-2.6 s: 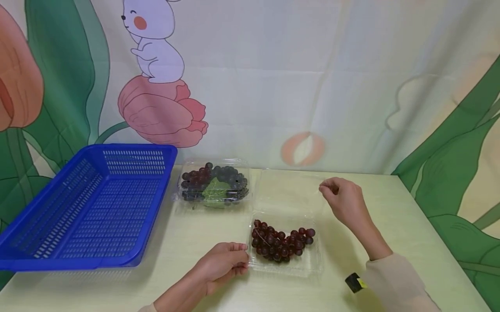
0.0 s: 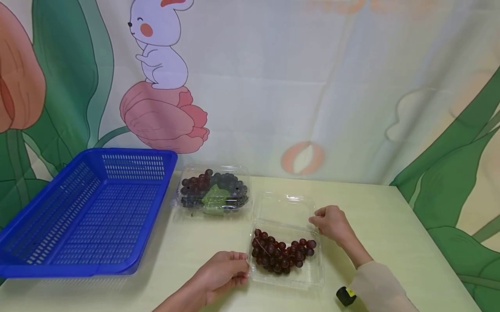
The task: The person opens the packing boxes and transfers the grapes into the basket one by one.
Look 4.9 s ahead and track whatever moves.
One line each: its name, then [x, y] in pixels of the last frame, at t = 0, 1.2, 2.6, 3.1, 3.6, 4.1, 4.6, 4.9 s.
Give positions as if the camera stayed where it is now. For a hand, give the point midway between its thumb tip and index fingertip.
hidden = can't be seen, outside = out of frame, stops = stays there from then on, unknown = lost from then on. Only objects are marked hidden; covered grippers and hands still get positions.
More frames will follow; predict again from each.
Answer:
right hand: [303, 214] [302, 215] [301, 214] [303, 220] [307, 225] [306, 240] [304, 244] [305, 245]

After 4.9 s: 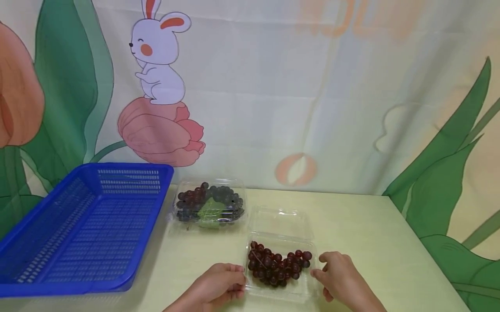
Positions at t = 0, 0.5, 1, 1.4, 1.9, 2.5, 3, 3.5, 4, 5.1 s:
left hand: [241, 264] [238, 261] [239, 255] [240, 249] [244, 243] [246, 233] [251, 230] [251, 230] [250, 234] [255, 238]

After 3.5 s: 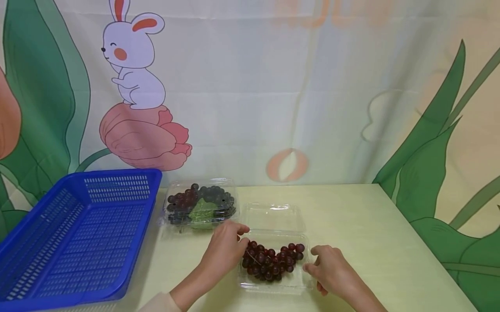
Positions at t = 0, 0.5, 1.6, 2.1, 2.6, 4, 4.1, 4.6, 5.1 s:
bunch of dark red grapes: [270, 261] [270, 261] [272, 262] [273, 262] [273, 261] [271, 248] [270, 247] [267, 241] [265, 237]
left hand: [242, 227] [243, 231] [248, 235] [252, 231] [255, 231] [261, 218] [261, 217] [261, 211] [261, 207]

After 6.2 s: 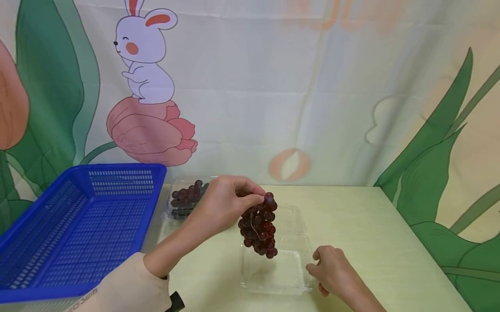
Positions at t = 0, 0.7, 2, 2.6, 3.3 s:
bunch of dark red grapes: [259, 224] [233, 216] [165, 202] [124, 195] [94, 200]
left hand: [257, 195] [232, 185] [162, 165] [119, 159] [86, 162]

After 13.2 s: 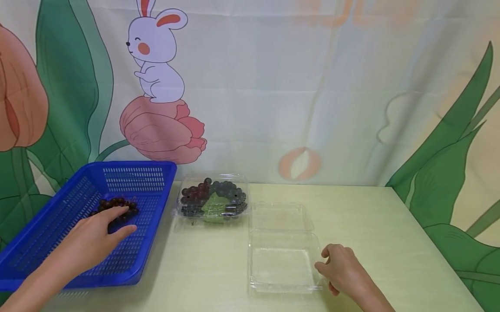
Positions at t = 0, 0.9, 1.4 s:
left hand: [141, 210] [154, 227] [154, 238]

